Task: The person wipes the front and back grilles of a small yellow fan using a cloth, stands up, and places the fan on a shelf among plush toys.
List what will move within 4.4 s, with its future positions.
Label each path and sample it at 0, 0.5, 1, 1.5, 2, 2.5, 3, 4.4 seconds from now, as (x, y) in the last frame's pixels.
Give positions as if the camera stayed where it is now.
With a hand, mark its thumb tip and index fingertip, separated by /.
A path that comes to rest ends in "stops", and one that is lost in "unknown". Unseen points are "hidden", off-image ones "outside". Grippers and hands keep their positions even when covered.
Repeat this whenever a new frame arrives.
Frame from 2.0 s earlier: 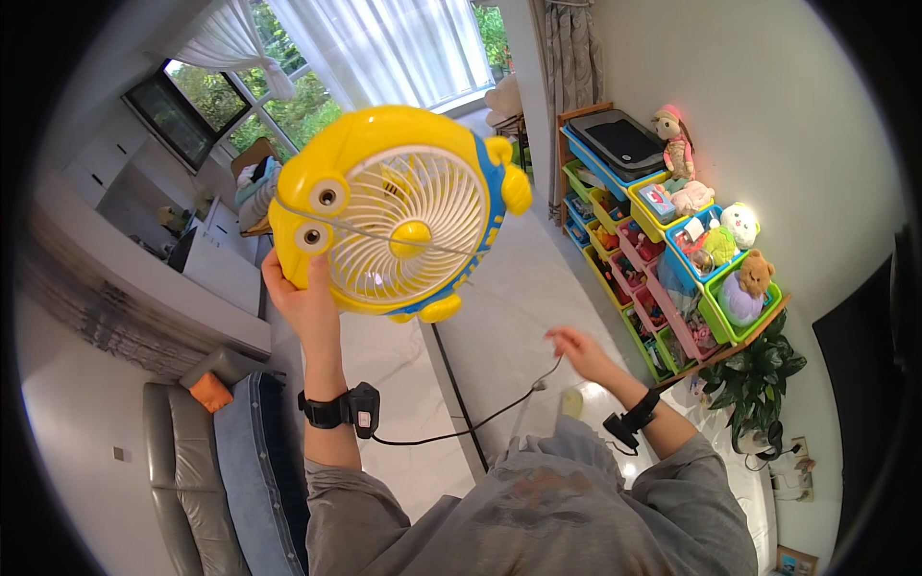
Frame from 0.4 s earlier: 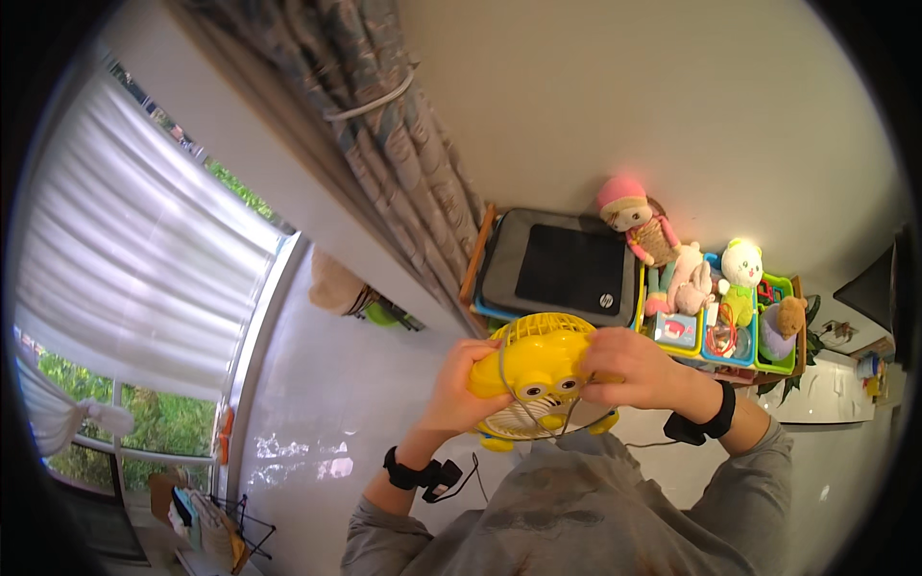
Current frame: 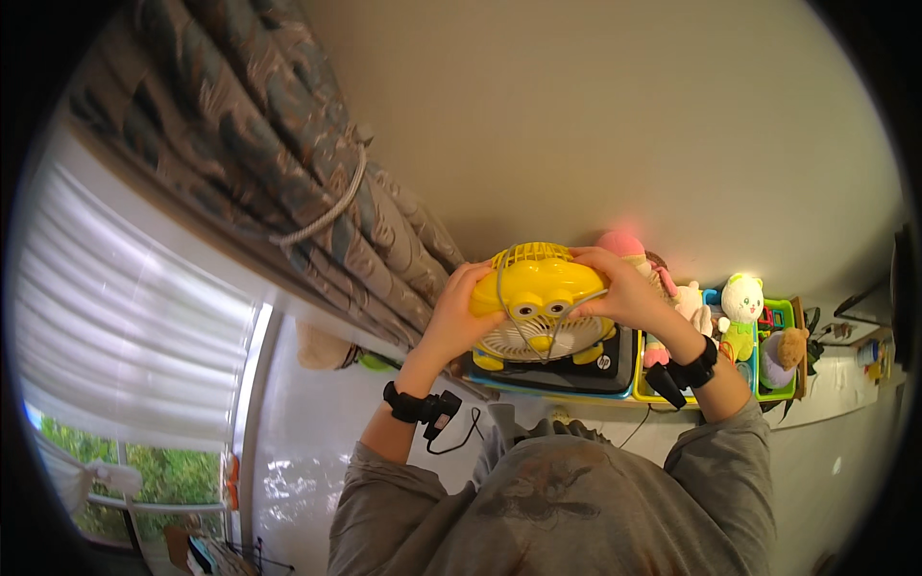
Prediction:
yellow cartoon fan: (539, 304) (524, 278) (530, 284) (546, 281) (542, 280) (549, 289) (549, 289) (537, 286)
left hand: (500, 314)/(492, 274) (491, 282)/(485, 249) (503, 288)/(492, 246) (511, 278)/(505, 244) (489, 278)/(489, 255) (479, 308)/(479, 278) (478, 300)/(474, 265) (468, 299)/(470, 284)
right hand: (571, 321)/(574, 263) (544, 283)/(552, 238) (582, 298)/(593, 276) (583, 289)/(597, 267) (594, 291)/(602, 272) (611, 326)/(617, 325) (618, 332)/(623, 323) (527, 263)/(534, 231)

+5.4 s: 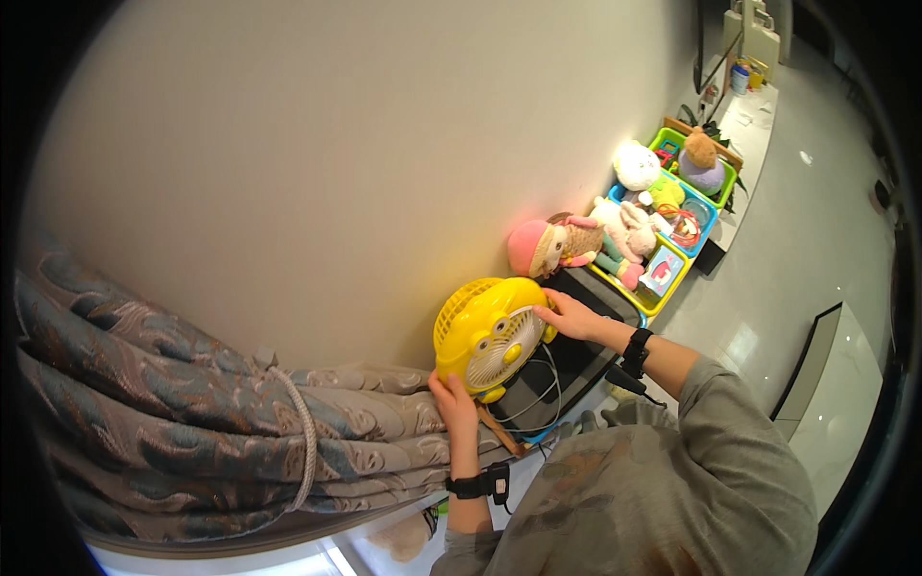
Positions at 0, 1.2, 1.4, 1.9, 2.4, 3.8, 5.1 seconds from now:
yellow cartoon fan: (490, 334) (499, 309) (499, 309) (499, 309) (499, 309) hidden hidden
plush doll with pink hat: (562, 245) (573, 242) (577, 233) (593, 218) (587, 220) (700, 186) hidden
left hand: (452, 370)/(443, 363) (554, 259)/(525, 244) (556, 231)/(533, 212) (574, 215)/(557, 193) (559, 212)/(545, 203) (774, 200)/(767, 174) (870, 162)/(868, 156)
right hand: (539, 305)/(540, 293) (623, 308)/(595, 281) (622, 311)/(591, 276) (619, 294)/(596, 266) (613, 287)/(605, 274) (819, 279)/(817, 274) unknown

